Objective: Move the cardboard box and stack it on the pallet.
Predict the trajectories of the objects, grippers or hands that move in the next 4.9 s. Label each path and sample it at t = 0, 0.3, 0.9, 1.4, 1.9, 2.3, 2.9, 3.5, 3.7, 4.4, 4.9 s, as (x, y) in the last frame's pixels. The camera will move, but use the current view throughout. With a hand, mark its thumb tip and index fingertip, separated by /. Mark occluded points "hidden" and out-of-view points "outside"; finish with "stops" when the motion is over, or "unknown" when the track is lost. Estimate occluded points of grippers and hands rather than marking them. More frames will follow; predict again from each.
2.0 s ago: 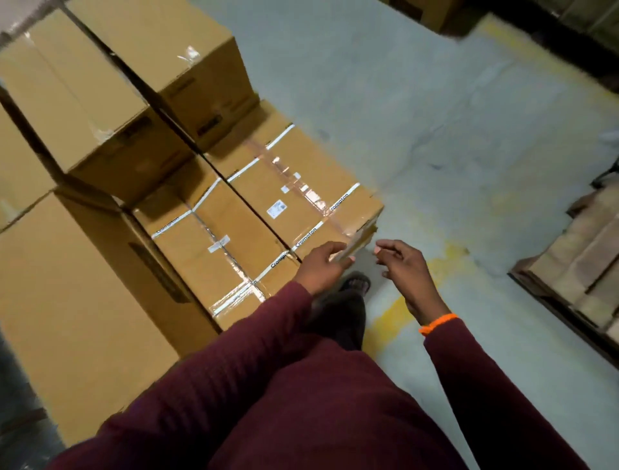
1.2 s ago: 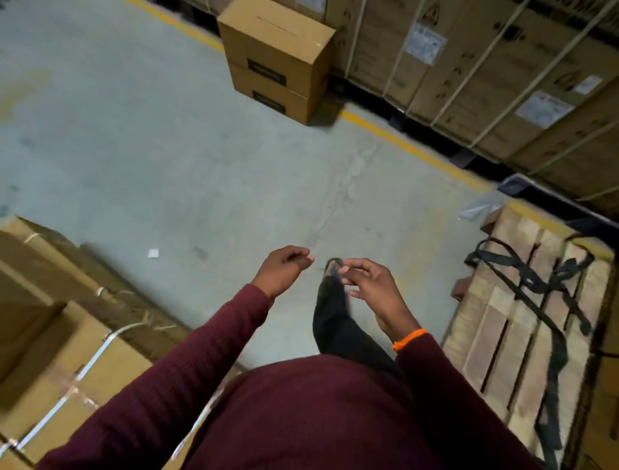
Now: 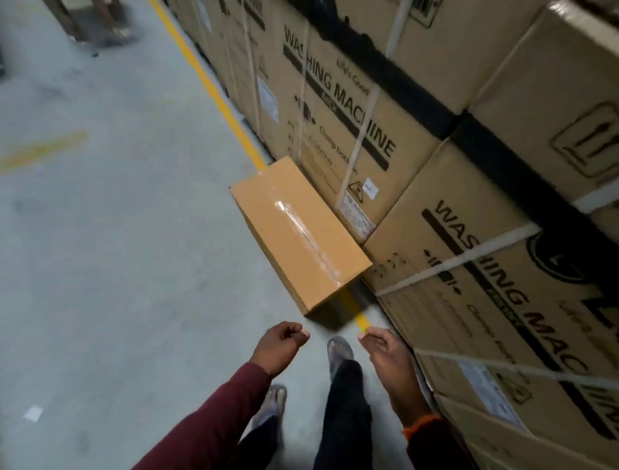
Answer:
brown ceiling fan carton: (300, 233) (294, 228) (279, 253) (170, 461) outside outside hidden hidden hidden hidden hidden
left hand: (307, 335)/(304, 332) (312, 293)/(297, 295) (253, 298)/(241, 295) outside unknown
right hand: (356, 338)/(360, 338) (347, 270)/(359, 261) (320, 267)/(328, 253) outside outside unknown

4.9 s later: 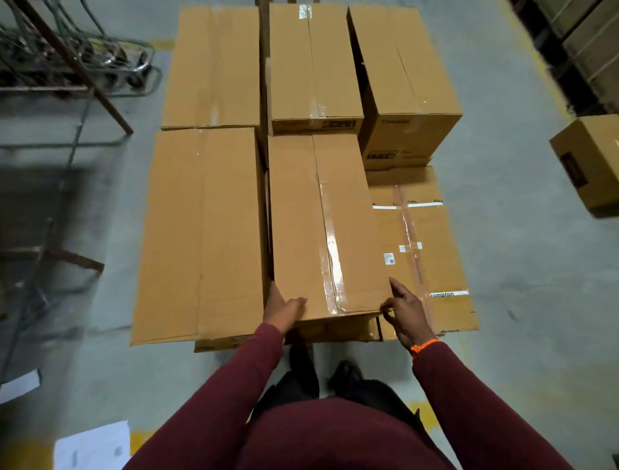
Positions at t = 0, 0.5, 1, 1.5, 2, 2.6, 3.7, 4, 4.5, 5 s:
brown ceiling fan carton: (325, 228) (322, 226) (317, 229) (310, 228) stops
brown ceiling fan carton: (590, 163) (590, 163) (590, 163) (590, 163) (590, 163) (590, 163) (584, 167) (571, 174) outside outside
left hand: (306, 299)/(284, 283) (308, 297)/(271, 284) (360, 303)/(332, 287) (596, 331)/(570, 315) outside outside outside outside/(606, 178) outside outside
right hand: (387, 311)/(386, 283) (377, 302)/(382, 283) (416, 311)/(414, 301) (616, 327)/(611, 319) outside outside outside outside outside outside

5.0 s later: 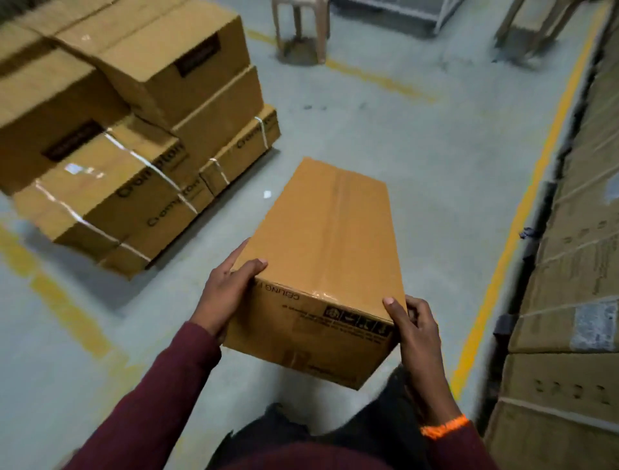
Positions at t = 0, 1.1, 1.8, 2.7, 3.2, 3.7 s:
brown ceiling fan carton: (321, 266) (16, 166) outside (74, 143) (82, 141) (92, 146)
left hand: (264, 260)/(262, 241) outside outside outside outside outside
right hand: (388, 304)/(388, 302) outside outside outside outside outside/(24, 170)

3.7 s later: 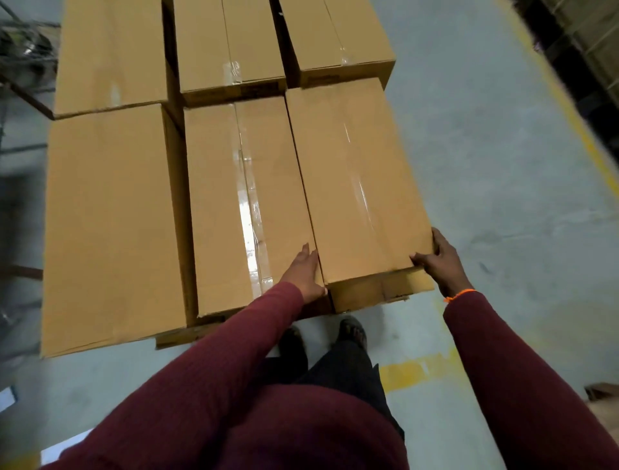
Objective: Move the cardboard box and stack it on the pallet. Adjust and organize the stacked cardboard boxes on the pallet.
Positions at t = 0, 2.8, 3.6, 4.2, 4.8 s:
left hand: (324, 291)/(311, 245) (361, 305)/(357, 304) (394, 312)/(394, 298) (296, 338)/(287, 323) (176, 351)/(165, 354)
right hand: (410, 257)/(422, 231) (393, 273)/(387, 271) (386, 257)/(378, 249) (321, 343)/(320, 347) (245, 355)/(235, 351)

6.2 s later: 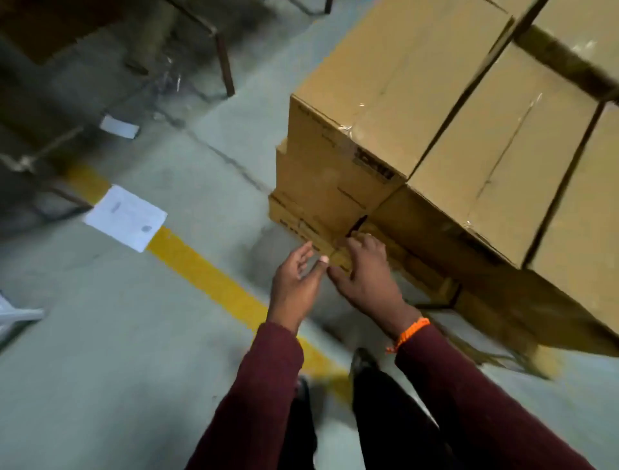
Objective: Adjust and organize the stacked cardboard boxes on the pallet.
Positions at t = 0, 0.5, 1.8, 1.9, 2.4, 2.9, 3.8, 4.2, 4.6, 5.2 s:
flat Crompton carton with handling symbols: hidden hidden (412, 70) (412, 70) (412, 70) (412, 70) (424, 75) (426, 72) (427, 64) (430, 62)
left hand: (324, 261)/(314, 243) (313, 127)/(311, 121) outside outside outside outside (476, 48)/(473, 54) (475, 50)/(476, 47) (487, 43)/(481, 56) (554, 98)/(551, 95)
right hand: (329, 265)/(341, 252) (342, 144)/(350, 133) outside outside outside outside (434, 32)/(432, 36) (435, 33)/(434, 35) (440, 35)/(437, 38) (535, 84)/(532, 89)

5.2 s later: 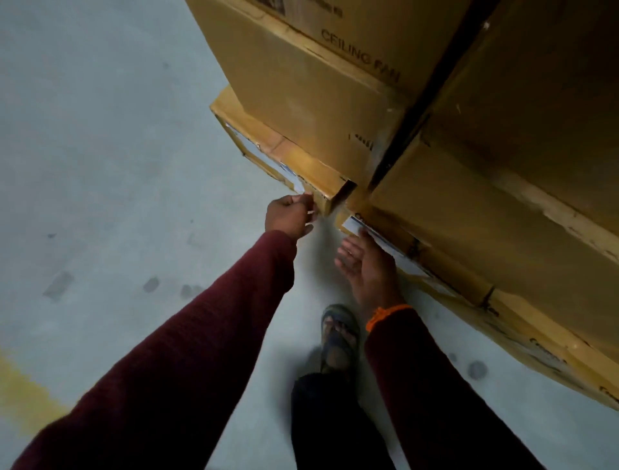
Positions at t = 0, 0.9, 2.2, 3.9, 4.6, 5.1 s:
left hand: (310, 194)/(312, 205) (238, 116)/(229, 116) (246, 117)/(238, 117) (375, 228)/(374, 241) outside unknown
right hand: (356, 233)/(343, 236) (353, 210)/(348, 211) (327, 195)/(321, 216) (554, 388)/(591, 381) outside unknown

